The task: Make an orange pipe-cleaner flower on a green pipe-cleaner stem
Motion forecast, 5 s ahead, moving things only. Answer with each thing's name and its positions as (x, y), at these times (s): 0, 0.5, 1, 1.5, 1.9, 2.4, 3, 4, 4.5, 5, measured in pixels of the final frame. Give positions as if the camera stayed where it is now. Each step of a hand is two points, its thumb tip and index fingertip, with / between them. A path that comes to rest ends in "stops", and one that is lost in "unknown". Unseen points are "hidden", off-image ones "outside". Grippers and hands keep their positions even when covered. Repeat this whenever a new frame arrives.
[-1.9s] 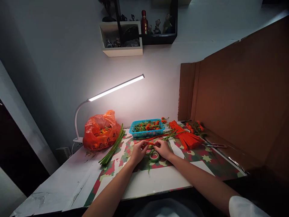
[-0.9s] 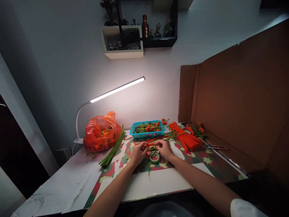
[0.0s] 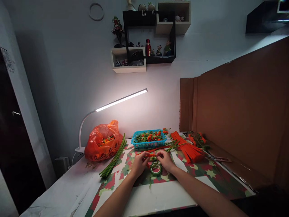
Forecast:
orange pipe-cleaner flower on green stem: (152, 156) (152, 154) (149, 152) (150, 151) (151, 154) (151, 155) (153, 155) (152, 149) (151, 150) (153, 155)
left hand: (149, 157)/(151, 156) (149, 156)/(150, 155) (143, 148)/(147, 149) (147, 151)/(147, 151) (151, 155)/(150, 155) (151, 155)/(149, 153) (153, 156)/(153, 156) (134, 146)/(134, 146) (144, 148)/(148, 147) (149, 154)/(151, 158)
right hand: (158, 157)/(156, 157) (157, 157)/(156, 157) (156, 156)/(157, 156) (156, 155)/(157, 155) (152, 157)/(149, 153) (151, 161)/(149, 154) (153, 155)/(155, 160) (159, 147)/(163, 155) unknown

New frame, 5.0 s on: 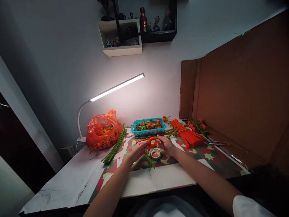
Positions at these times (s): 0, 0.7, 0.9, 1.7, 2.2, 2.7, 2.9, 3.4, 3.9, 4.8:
left hand: (149, 141)/(151, 145) (152, 144)/(148, 149) (152, 145)/(148, 149) (145, 140)/(141, 146) (134, 136)/(130, 141) (150, 143)/(149, 145) (148, 140)/(147, 145) (148, 141)/(142, 146) (145, 139)/(140, 144) (150, 140)/(150, 143)
right hand: (157, 135)/(161, 143) (153, 140)/(154, 144) (155, 137)/(156, 141) (153, 140)/(153, 140) (156, 138)/(155, 135) (157, 138)/(157, 136) (155, 138)/(156, 138) (154, 142)/(159, 144) (156, 140)/(161, 143) (155, 139)/(156, 142)

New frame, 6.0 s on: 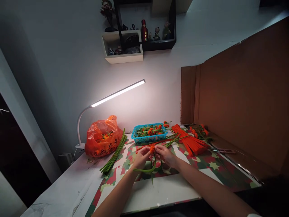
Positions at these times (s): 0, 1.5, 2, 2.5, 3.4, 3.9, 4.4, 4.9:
orange pipe-cleaner flower on green stem: (152, 149) (157, 143) (157, 143) (156, 143) (154, 147) (153, 150) (153, 148) (153, 147)
right hand: (155, 148)/(154, 152) (160, 143)/(160, 146) (159, 143)/(159, 146) (159, 142)/(158, 146) unknown

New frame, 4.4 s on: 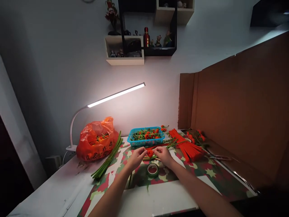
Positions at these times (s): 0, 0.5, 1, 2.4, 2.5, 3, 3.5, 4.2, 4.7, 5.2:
left hand: (148, 150)/(145, 156) (147, 150)/(146, 155) (147, 148)/(146, 152) (150, 154)/(150, 153) (149, 154)/(150, 155) (152, 154)/(149, 147) (149, 150)/(150, 151) (151, 155)/(152, 155) stops
right hand: (152, 150)/(153, 154) (155, 148)/(155, 152) (153, 152)/(153, 155) (150, 156)/(151, 155) (150, 154)/(150, 155) (154, 150)/(153, 146) (156, 148)/(154, 148) (155, 151)/(154, 151) stops

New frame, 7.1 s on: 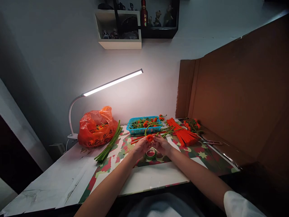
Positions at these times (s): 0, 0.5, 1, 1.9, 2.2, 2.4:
orange pipe-cleaner flower on green stem: (149, 138) (149, 144) (149, 143) (148, 143) stops
left hand: (148, 137)/(151, 138) (151, 143)/(151, 144) (151, 138)/(154, 140) (150, 137)/(149, 143) stops
right hand: (154, 137)/(153, 136) (151, 142)/(150, 140) (148, 142)/(150, 142) (150, 139)/(150, 136) (150, 137)/(152, 138) (152, 135)/(154, 138)

